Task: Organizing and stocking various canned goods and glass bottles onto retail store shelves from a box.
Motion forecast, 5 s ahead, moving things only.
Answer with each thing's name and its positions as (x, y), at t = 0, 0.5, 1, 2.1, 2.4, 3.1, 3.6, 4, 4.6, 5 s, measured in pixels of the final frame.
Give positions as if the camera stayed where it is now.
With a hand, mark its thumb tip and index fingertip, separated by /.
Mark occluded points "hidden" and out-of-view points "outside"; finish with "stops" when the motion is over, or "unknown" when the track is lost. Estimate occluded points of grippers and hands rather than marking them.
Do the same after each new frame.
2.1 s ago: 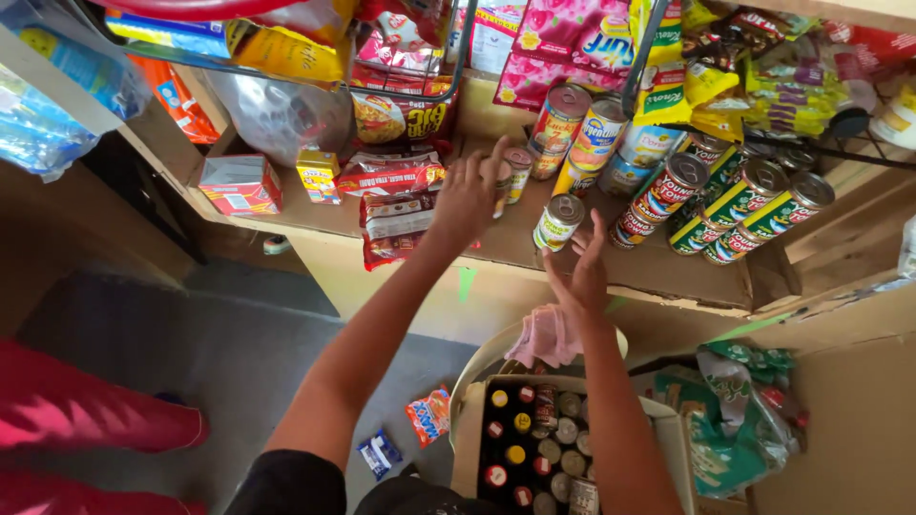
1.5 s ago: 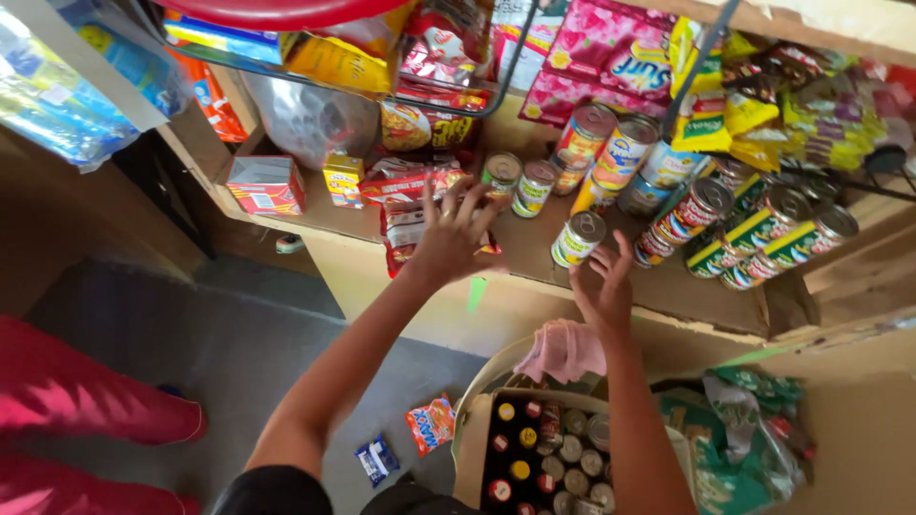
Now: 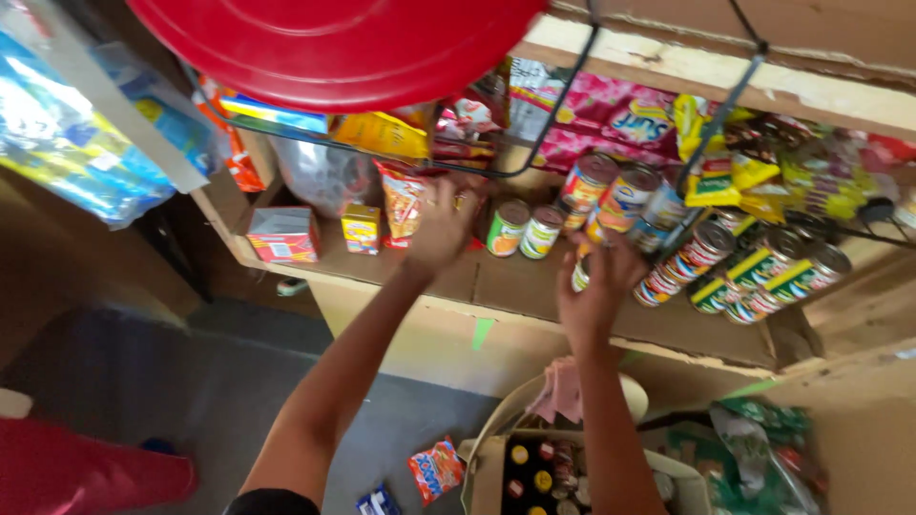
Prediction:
red instant noodle packet: (418, 206) (436, 207) stops
white and light green can: (584, 267) (587, 246) (560, 198) (560, 163) stops
white and light green can: (541, 232) (541, 232) (541, 232) (543, 198) stops
white and light green can: hidden hidden hidden hidden hidden outside outside (661, 510) (642, 365) (576, 273)
left hand: (465, 220)/(475, 187) (514, 280)/(524, 243) (514, 281)/(528, 239) (514, 274)/(521, 255) (508, 281)/(518, 258) outside outside/(581, 509) outside/(598, 493) (623, 350)/(596, 315) (594, 288)/(559, 239)
right hand: (563, 265)/(566, 241) (582, 256)/(604, 224) (555, 211)/(563, 174) (540, 255)/(536, 217) (556, 294)/(544, 259) outside outside/(613, 500) (645, 510)/(654, 493) (623, 412)/(629, 391) (562, 335)/(579, 300)

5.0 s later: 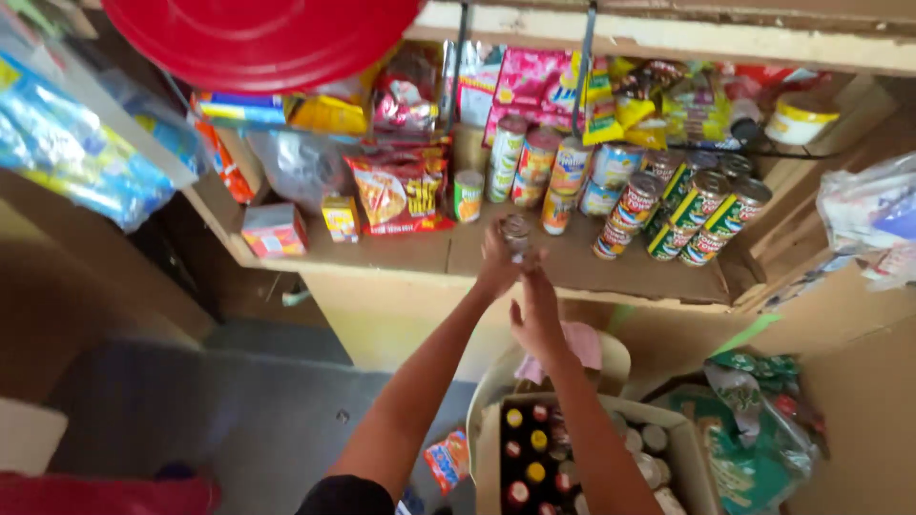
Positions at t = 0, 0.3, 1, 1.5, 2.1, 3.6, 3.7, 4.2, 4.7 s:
white and light green can: (515, 239) (516, 243) (505, 235) (505, 235) (505, 235) (500, 236) (501, 237) (492, 214) (493, 200)
white and light green can: (654, 492) (654, 492) (637, 479) (625, 471) (603, 388) (505, 200) (506, 202) (498, 183) (498, 165)
left hand: (542, 255)/(504, 214) (529, 266)/(506, 223) (600, 461)/(597, 429) outside/(591, 497) (584, 378)/(575, 355) (515, 254)/(492, 226) (514, 255)/(491, 229) (502, 236)/(480, 210) (501, 222)/(469, 195)
right hand: (514, 299)/(522, 263) (510, 318)/(522, 270) (604, 460)/(605, 429) (611, 492)/(628, 452) (608, 415)/(615, 377) (498, 228)/(518, 195) (496, 226)/(518, 197) (505, 251)/(513, 231) (495, 253)/(499, 229)

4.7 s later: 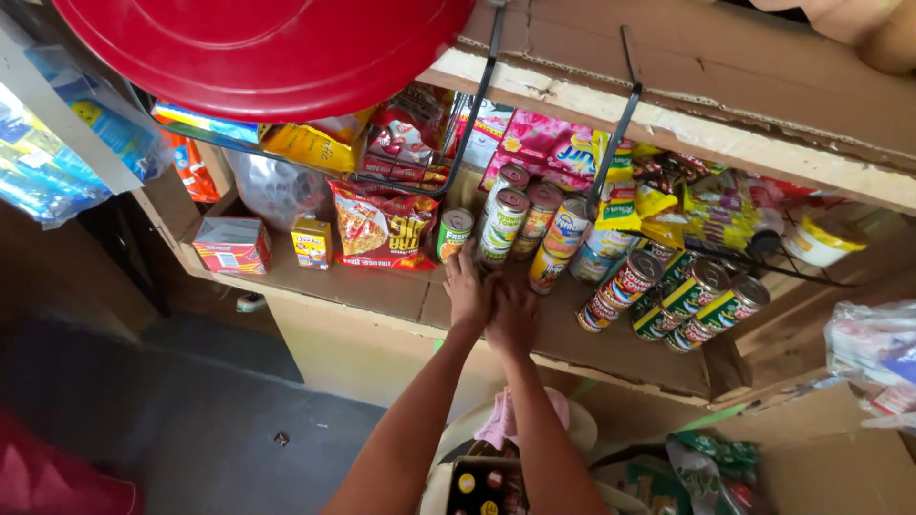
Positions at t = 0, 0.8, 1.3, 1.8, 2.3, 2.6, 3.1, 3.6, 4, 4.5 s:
white and light green can: (494, 249) (489, 228) stops
white and light green can: (505, 215) (501, 192) stops
short red-labelled can: hidden hidden hidden outside outside outside (608, 442) (537, 292) (543, 294) (532, 281)
left hand: (499, 273)/(469, 240) (485, 297)/(494, 289) outside/(584, 512) outside outside (575, 501)/(589, 506) (607, 442)/(593, 405) (546, 304)/(534, 267) (553, 311)/(522, 257) (549, 479)/(557, 452)
right hand: (487, 304)/(494, 279) (522, 326)/(518, 290) outside/(604, 500) outside outside/(620, 507) (648, 514)/(632, 514) (598, 472)/(609, 424) (527, 343)/(553, 306) (535, 363)/(558, 320) (589, 502)/(583, 463)

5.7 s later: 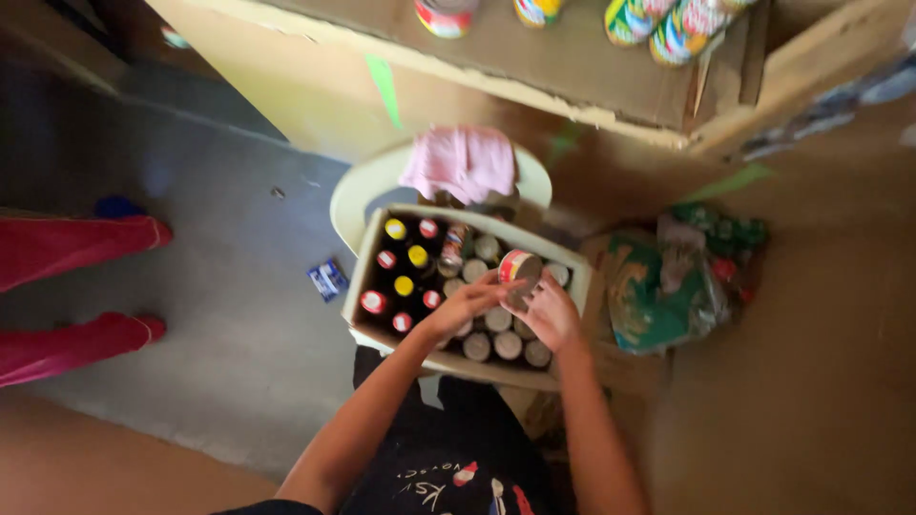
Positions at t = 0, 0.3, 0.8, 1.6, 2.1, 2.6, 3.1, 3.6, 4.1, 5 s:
short red-labelled can: (447, 13) (447, 13) (447, 13) (471, 38) (450, 41) (451, 43) (437, 38) stops
short red-labelled can: (520, 272) (489, 225) (458, 140) (509, 23) (502, 31) (502, 36) (481, 28) (481, 25) (474, 21) (474, 28)
left hand: (506, 296)/(523, 284) (457, 240)/(467, 203) (399, 119)/(450, 138) (487, 74)/outside (485, 81)/outside (480, 91)/outside (472, 76)/outside (466, 66)/outside (458, 66)/outside (457, 68)/outside
right hand: (548, 272)/(525, 265) (511, 230)/(505, 222) (405, 163)/(421, 109) (467, 39)/outside (488, 54)/(520, 2) (486, 48)/(513, 5) (483, 48)/(504, 22) (470, 45)/(501, 23) (457, 44)/(490, 26) (454, 50)/(499, 12)

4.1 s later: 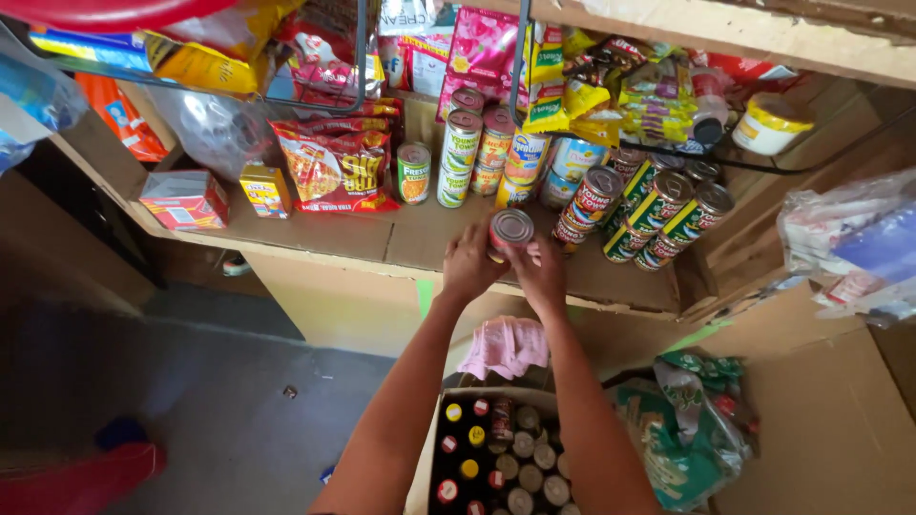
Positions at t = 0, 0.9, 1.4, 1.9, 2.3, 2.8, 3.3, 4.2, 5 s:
short red-labelled can: (502, 249) (505, 252) (505, 250) (501, 245) (489, 238) (475, 222) (473, 211) (475, 194) (475, 194)
short red-labelled can: (511, 230) (514, 235) (515, 232) (509, 226) (496, 218) (482, 203) (479, 192) (478, 176) (478, 176)
left hand: (510, 264)/(490, 206) (512, 266)/(482, 205) (518, 264)/(488, 208) (510, 258)/(477, 199) (502, 247)/(471, 206) (487, 240)/(483, 232) (485, 247)/(486, 216) (485, 255)/(483, 221) (537, 471)/(540, 461)
right hand: (507, 249)/(527, 234) (506, 254)/(534, 226) (517, 254)/(531, 229) (526, 268)/(529, 242) (528, 276)/(526, 232) (518, 279)/(508, 242) (514, 276)/(504, 240) (509, 268)/(524, 221) (574, 486)/(581, 459)

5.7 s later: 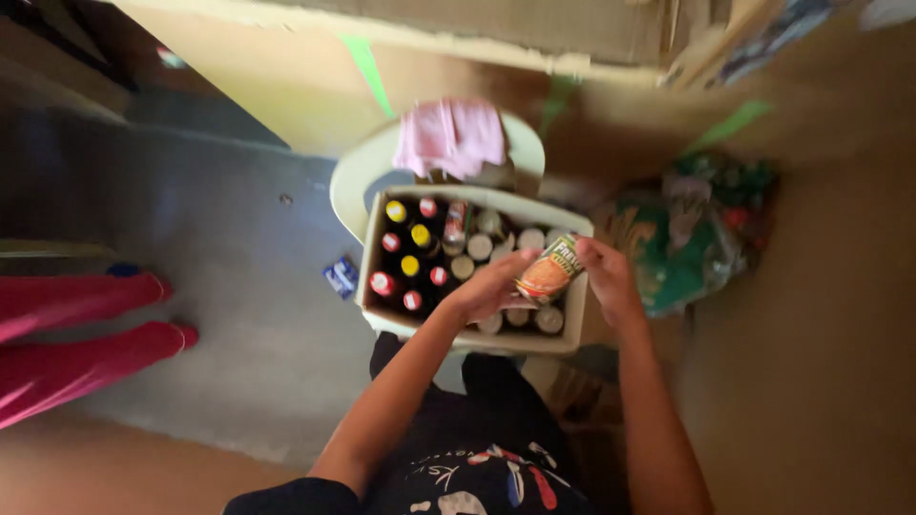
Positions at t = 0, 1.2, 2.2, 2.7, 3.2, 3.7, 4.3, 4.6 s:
green and orange Fresca can: (551, 269) outside hidden hidden outside outside outside outside
dark green sardine can: hidden hidden (539, 296) (528, 267) (485, 28) (539, 1) outside outside
left hand: (527, 254)/(547, 257) (440, 9)/outside (515, 331)/(520, 319) (525, 300)/(529, 254) (482, 89)/outside (457, 40)/outside (462, 28)/outside (459, 34)/outside
right hand: (575, 249)/(567, 241) (464, 114)/(447, 49) (538, 319)/(548, 299) (543, 255)/(545, 235) (465, 68)/(488, 19) (521, 29)/outside (523, 25)/outside (491, 43)/(477, 1)

